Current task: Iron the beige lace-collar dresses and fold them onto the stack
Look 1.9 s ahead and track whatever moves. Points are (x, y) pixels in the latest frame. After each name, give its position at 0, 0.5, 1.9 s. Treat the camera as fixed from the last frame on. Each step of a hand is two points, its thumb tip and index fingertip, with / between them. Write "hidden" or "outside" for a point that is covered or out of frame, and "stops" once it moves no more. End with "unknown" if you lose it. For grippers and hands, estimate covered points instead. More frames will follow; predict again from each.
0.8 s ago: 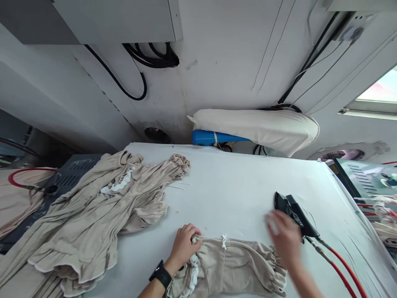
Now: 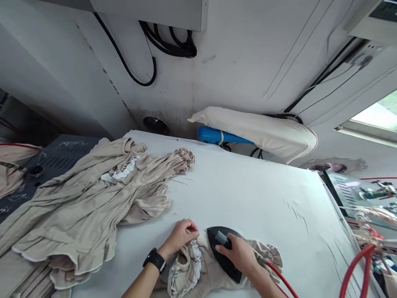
black steam iron: (225, 251) (237, 263) (323, 263)
beige lace-collar dress: (210, 269) (212, 266) outside
left hand: (198, 232)/(196, 233) (199, 227)/(197, 229) (185, 236)/(179, 236)
right hand: (219, 244)/(228, 247) (236, 250)/(242, 255) unknown

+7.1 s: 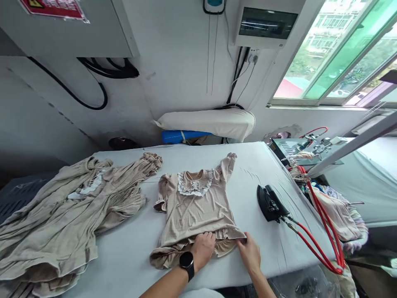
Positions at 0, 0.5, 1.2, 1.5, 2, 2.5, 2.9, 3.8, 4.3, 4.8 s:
beige lace-collar dress: (197, 214) (199, 213) (199, 213) (200, 213) (200, 218) (198, 220) (199, 220) (199, 220) (201, 224) (201, 225)
left hand: (214, 246)/(215, 245) (223, 245)/(223, 246) (233, 261)/(236, 264) (231, 255)/(232, 258) (192, 268)/(193, 264) (194, 253)/(195, 251) (196, 255)/(197, 250) (200, 255)/(197, 244) (184, 246)/(190, 245) (184, 260)/(187, 263)
right hand: (239, 239)/(241, 241) (242, 242)/(241, 240) (248, 241)/(243, 238) (247, 243)/(242, 239) (230, 264)/(225, 258) (210, 255)/(206, 247) (217, 243)/(217, 245) (215, 254)/(212, 249) (204, 258)/(201, 256) (209, 264)/(202, 262)

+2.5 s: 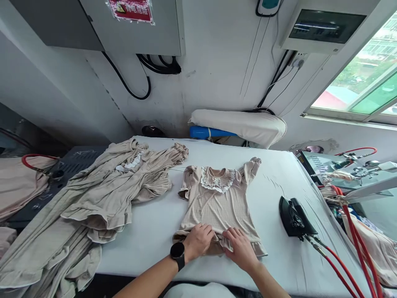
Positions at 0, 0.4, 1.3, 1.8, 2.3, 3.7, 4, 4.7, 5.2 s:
beige lace-collar dress: (218, 210) (219, 211) (219, 211) (220, 215) (220, 216) (220, 221) (221, 220) (221, 220) (218, 217)
left hand: (212, 239)/(213, 237) (214, 241)/(215, 238) (218, 242)/(215, 232) (203, 230)/(208, 231) (202, 243)/(204, 246) (177, 242)/(181, 235) (178, 242)/(182, 237) (170, 242)/(169, 241) (171, 243)/(169, 247)
right hand: (227, 246)/(224, 237) (234, 236)/(233, 238) (230, 246)/(228, 241) (220, 247)/(217, 244) (224, 253)/(217, 250) (194, 246)/(193, 244) unknown

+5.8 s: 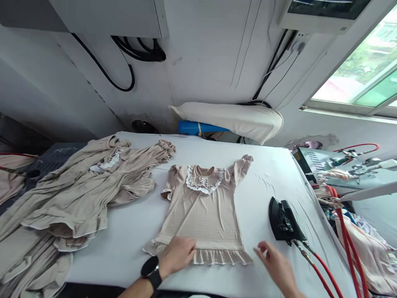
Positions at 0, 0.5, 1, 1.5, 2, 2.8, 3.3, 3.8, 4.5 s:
black steam iron: (285, 222) (273, 224) (222, 251) (159, 237) (267, 218) (286, 217) stops
beige lace-collar dress: (202, 217) (205, 220) (203, 220) (200, 210) (195, 209) (196, 212) (198, 264) (196, 243) (197, 240)
left hand: (195, 250)/(193, 254) (180, 228)/(183, 225) (148, 253)/(147, 259) (171, 194)/(167, 198) (164, 181)/(163, 183) (155, 235)/(161, 222) (147, 243)/(145, 245) (143, 212)/(145, 206) (186, 215)/(186, 212)
right hand: (260, 247)/(263, 249) (268, 216)/(273, 216) (212, 256)/(218, 252) (133, 259)/(148, 243) (265, 205)/(271, 209) (223, 231)/(223, 232) (253, 244)/(255, 244) unknown

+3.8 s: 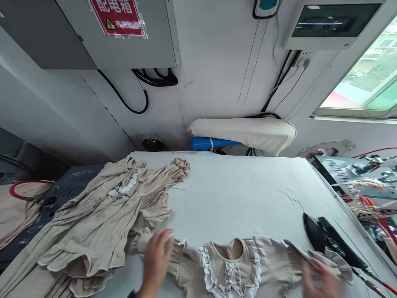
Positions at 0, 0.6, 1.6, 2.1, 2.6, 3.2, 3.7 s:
black steam iron: (328, 238) (328, 238) (328, 238) (328, 238) (291, 237) (246, 234) (223, 241)
beige lace-collar dress: (231, 277) (231, 272) (244, 255) (235, 268) (232, 277) (225, 275) (212, 275)
left hand: (168, 239)/(169, 232) (213, 240)/(212, 236) (240, 220)/(240, 221) (224, 212)/(225, 213) (204, 225)/(207, 223) (211, 231)/(212, 227) (203, 224)/(203, 228)

